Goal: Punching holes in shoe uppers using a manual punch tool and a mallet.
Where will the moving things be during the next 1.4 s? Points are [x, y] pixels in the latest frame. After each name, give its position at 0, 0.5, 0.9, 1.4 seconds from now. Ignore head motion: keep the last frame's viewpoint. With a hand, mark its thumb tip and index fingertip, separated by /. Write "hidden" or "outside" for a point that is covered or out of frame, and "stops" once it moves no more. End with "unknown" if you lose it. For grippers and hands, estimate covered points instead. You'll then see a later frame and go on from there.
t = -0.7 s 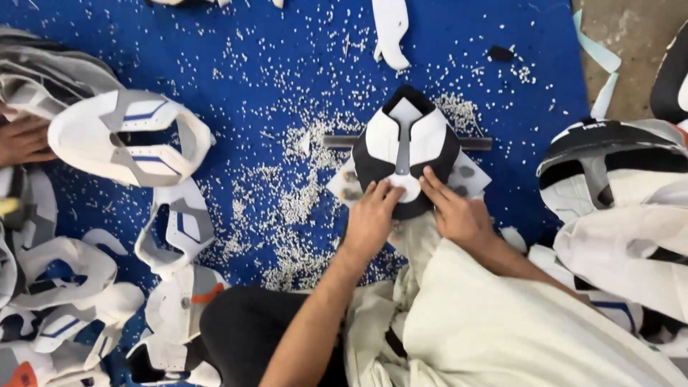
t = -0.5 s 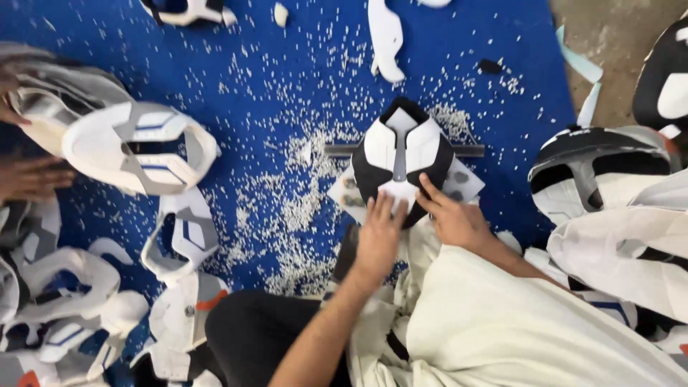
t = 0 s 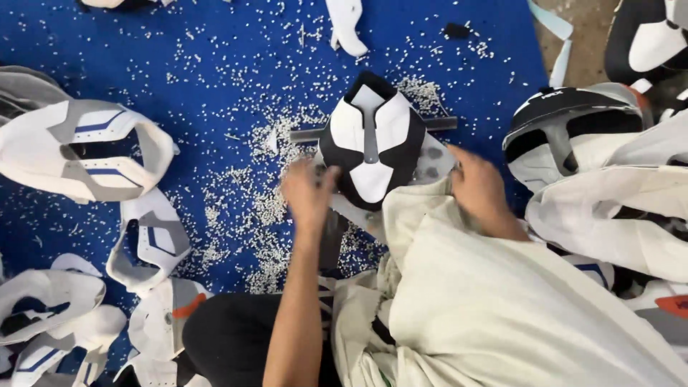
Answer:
thin metal hole punch: hidden [473, 137] [504, 133] [412, 134]
left hand: [331, 166]/[303, 148] [355, 169]/[313, 131] [362, 168]/[335, 138] [350, 290]/[314, 253]
right hand: [459, 163]/[452, 147] [463, 138]/[457, 132] [483, 133]/[478, 128] [404, 134]/[403, 135]

